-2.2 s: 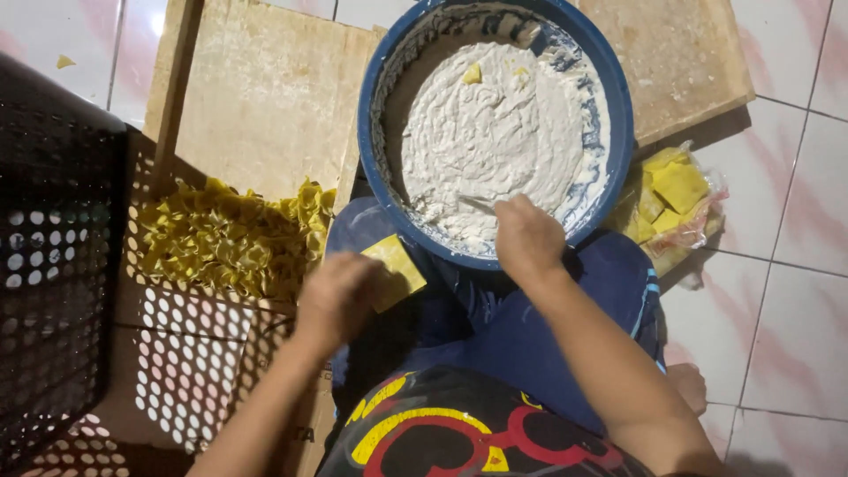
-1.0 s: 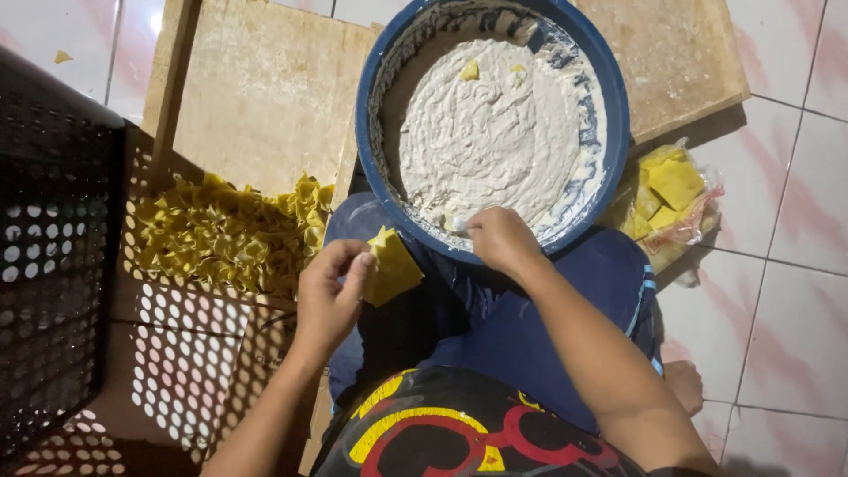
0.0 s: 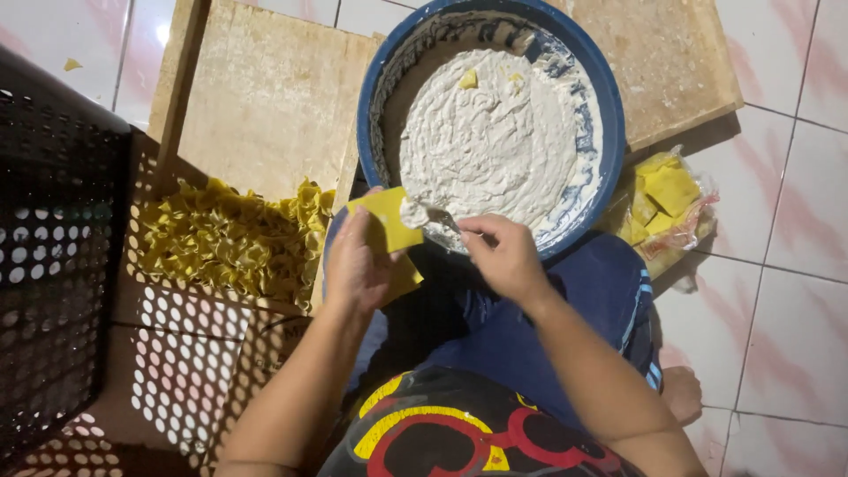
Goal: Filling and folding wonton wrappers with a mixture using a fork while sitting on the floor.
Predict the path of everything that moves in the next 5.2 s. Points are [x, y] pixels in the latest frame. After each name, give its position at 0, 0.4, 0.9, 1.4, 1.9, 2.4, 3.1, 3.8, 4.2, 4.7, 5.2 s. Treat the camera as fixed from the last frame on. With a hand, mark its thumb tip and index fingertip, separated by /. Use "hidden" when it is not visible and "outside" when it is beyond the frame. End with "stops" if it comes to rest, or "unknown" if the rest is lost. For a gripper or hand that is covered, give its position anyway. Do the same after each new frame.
metal fork: [448, 223] [441, 235] [451, 242] [450, 228] [471, 239] [456, 220] [442, 220] [586, 229] [578, 239] [614, 230] [607, 233]
yellow wonton wrapper: [387, 220] [407, 216] [407, 220] [401, 208] [380, 202] [405, 215] [398, 199] [391, 204] [403, 204] [392, 201] [396, 200]
left hand: [357, 205]/[374, 190] [368, 206]/[386, 206] [369, 210]/[383, 210] [367, 193]/[381, 199] [341, 190]/[364, 190] [363, 203]/[379, 207] [357, 190]/[379, 183] [348, 195]/[368, 189] [359, 193]/[380, 188] stops
right hand: [465, 238]/[458, 226] [455, 242]/[446, 233] [466, 253]/[457, 243] [468, 238]/[455, 229] [487, 248]/[474, 240] [479, 230]/[465, 223] [463, 234]/[457, 228] [610, 252]/[587, 231] [602, 262]/[578, 237] [632, 259]/[616, 234] [636, 241]/[612, 244]

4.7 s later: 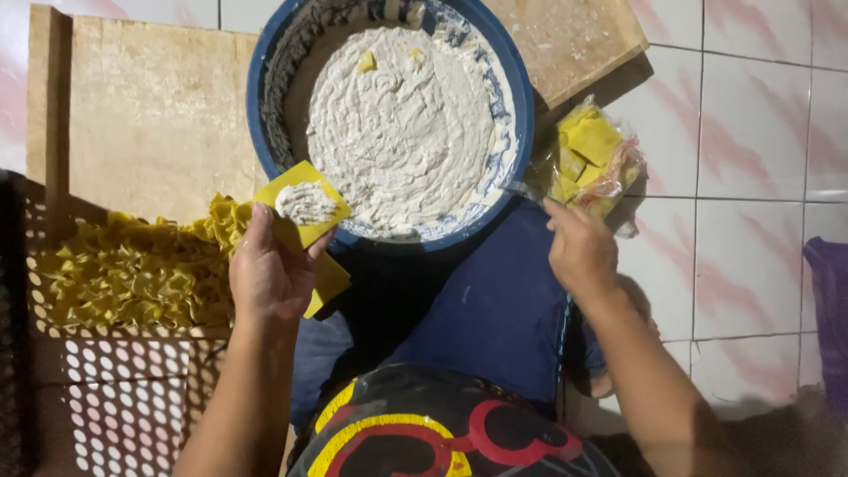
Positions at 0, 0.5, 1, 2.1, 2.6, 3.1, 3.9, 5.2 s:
metal fork: [537, 197] [531, 201] hidden [434, 196] [383, 247] [399, 256] [398, 261] [362, 231]
yellow wonton wrapper: [302, 205] [306, 204] [307, 207] [327, 219] [366, 227] [365, 262] [374, 245] [358, 250]
left hand: [250, 205]/[277, 196] [255, 203]/[281, 191] [259, 204]/[285, 200] [282, 208]/[314, 205] [338, 208]/[376, 216] [352, 214]/[392, 224] [382, 251]/[385, 236] [361, 253]/[359, 233]
right hand: [558, 222]/[540, 201] [557, 204]/[538, 211] [523, 170]/[522, 188] [430, 220]/[432, 201] [378, 251]/[374, 235] [381, 253]/[382, 245] [374, 245]/[368, 242] [371, 237]/[369, 230]

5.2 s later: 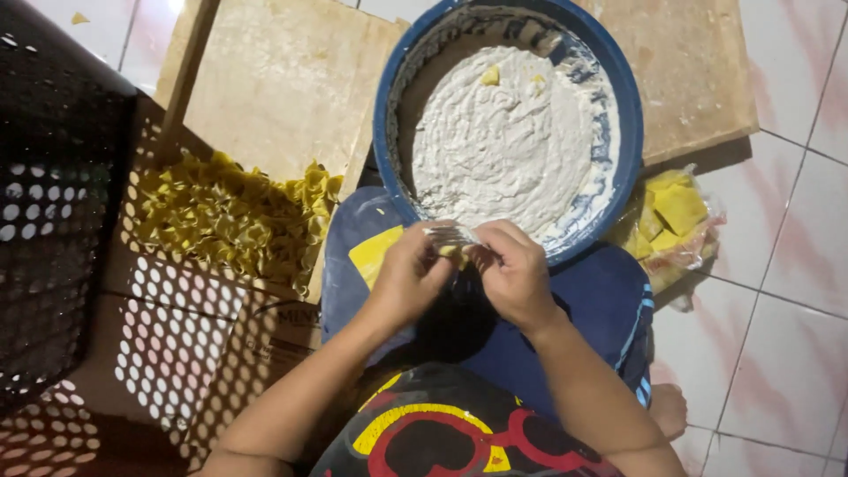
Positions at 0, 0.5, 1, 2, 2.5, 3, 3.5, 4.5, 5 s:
metal fork: [461, 236] [545, 216] [509, 219] [508, 244] [464, 236] [485, 243] [467, 237] [505, 209] [479, 226]
yellow wonton wrapper: [450, 252] [290, 169] hidden hidden hidden hidden hidden hidden hidden
yellow wonton wrapper: [378, 256] [378, 256] [378, 256] [405, 260] [436, 230] [407, 204] [447, 257] [466, 241] [477, 244]
left hand: [451, 256]/[454, 236] [294, 168]/[286, 171] [305, 185]/[295, 167] [402, 269]/[401, 265] [397, 206]/[417, 207] [363, 184]/[388, 186] [435, 210]/[456, 222] [459, 235]/[455, 221] [466, 253]/[473, 226]
right hand: [467, 244]/[469, 237] [525, 230]/[521, 231] [522, 234]/[520, 226] [523, 248]/[514, 251] [478, 249]/[474, 232] [498, 253]/[491, 240] [457, 244]/[459, 225] [483, 234]/[481, 230] [476, 236]/[476, 230]

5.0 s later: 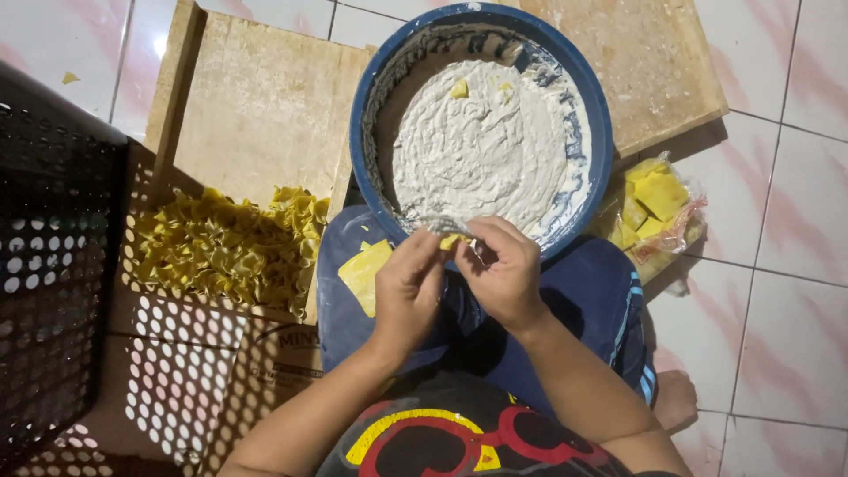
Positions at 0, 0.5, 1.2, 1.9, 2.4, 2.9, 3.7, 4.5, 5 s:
metal fork: [457, 228] [488, 217] [491, 219] [487, 231] [482, 245] [442, 233] [447, 228] [437, 259] [472, 223]
yellow wonton wrapper: [450, 242] [307, 204] [278, 197] [253, 190] stops
yellow wonton wrapper: [367, 274] [367, 274] [367, 274] [375, 255] [345, 235] [414, 227] [423, 253] [421, 241] [442, 243]
left hand: [447, 255]/[451, 228] [311, 207]/[305, 191] [285, 199]/[273, 195] [402, 278]/[398, 283] [317, 226]/[333, 231] [381, 211]/[403, 207] [426, 227]/[445, 228] [430, 248]/[434, 234] [440, 247]/[435, 229]
right hand: [455, 238]/[454, 232] [472, 231]/[471, 217] [504, 234]/[499, 224] [504, 239]/[499, 245] [498, 246]/[490, 247] [454, 251]/[448, 235] [438, 238]/[436, 218] [445, 247]/[435, 245] [453, 248]/[456, 237]

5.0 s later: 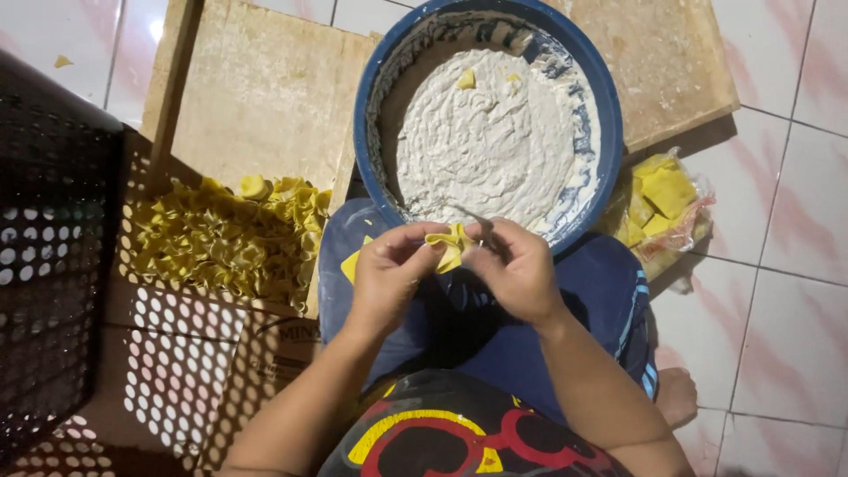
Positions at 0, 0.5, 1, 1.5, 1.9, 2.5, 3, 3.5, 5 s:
metal fork: [480, 223] [453, 247] [502, 217] [496, 221] [502, 218] [505, 215] [505, 213] [508, 217] [574, 245]
yellow wonton wrapper: [450, 245] [450, 232] [249, 182] hidden hidden hidden hidden hidden hidden
left hand: [447, 247]/[442, 228] [449, 259]/[454, 243] [270, 173]/[260, 174] [326, 168]/[315, 174] [299, 168]/[293, 167] [275, 173]/[265, 175] [316, 161]/[310, 162] [314, 169]/[312, 164] [308, 177]/[299, 155]
right hand: [460, 248]/[464, 237] [447, 248]/[449, 239] [486, 236]/[491, 227] [482, 237]/[484, 235] [486, 231]/[488, 228] [490, 230]/[492, 226] [492, 231]/[495, 227] [493, 229]/[499, 225] [572, 231]/[574, 227]

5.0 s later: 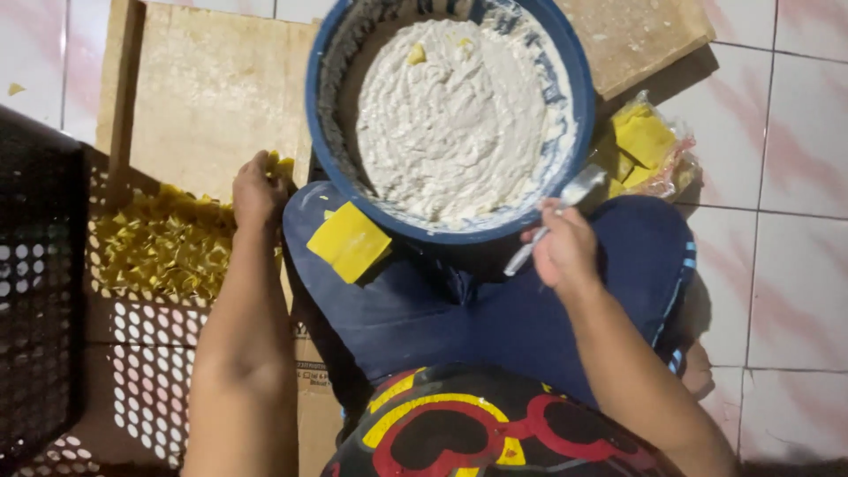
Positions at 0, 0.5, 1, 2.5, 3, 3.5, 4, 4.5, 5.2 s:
metal fork: [551, 220] [566, 240] [584, 232] [501, 187] [447, 212] [459, 218] [457, 206] [417, 217] [413, 228]
yellow wonton wrapper: [348, 242] [348, 242] [348, 242] [348, 242] [327, 247] [263, 227] [334, 201] [385, 208] [394, 214]
left hand: [279, 179]/[267, 158] [279, 166]/[273, 156] [261, 169]/[255, 146] [319, 278]/[320, 254] [333, 283]/[332, 278] [225, 235]/[239, 239] [297, 198]/[316, 188] [345, 196]/[370, 188] [381, 195]/[410, 207]
right hand: [547, 205]/[549, 201] [567, 222]/[563, 221] [577, 227]/[571, 226] [516, 207]/[506, 187] [469, 210]/[468, 217] [480, 223]/[478, 229] [468, 219]/[461, 207] [441, 226]/[430, 217] [414, 230]/[412, 211]

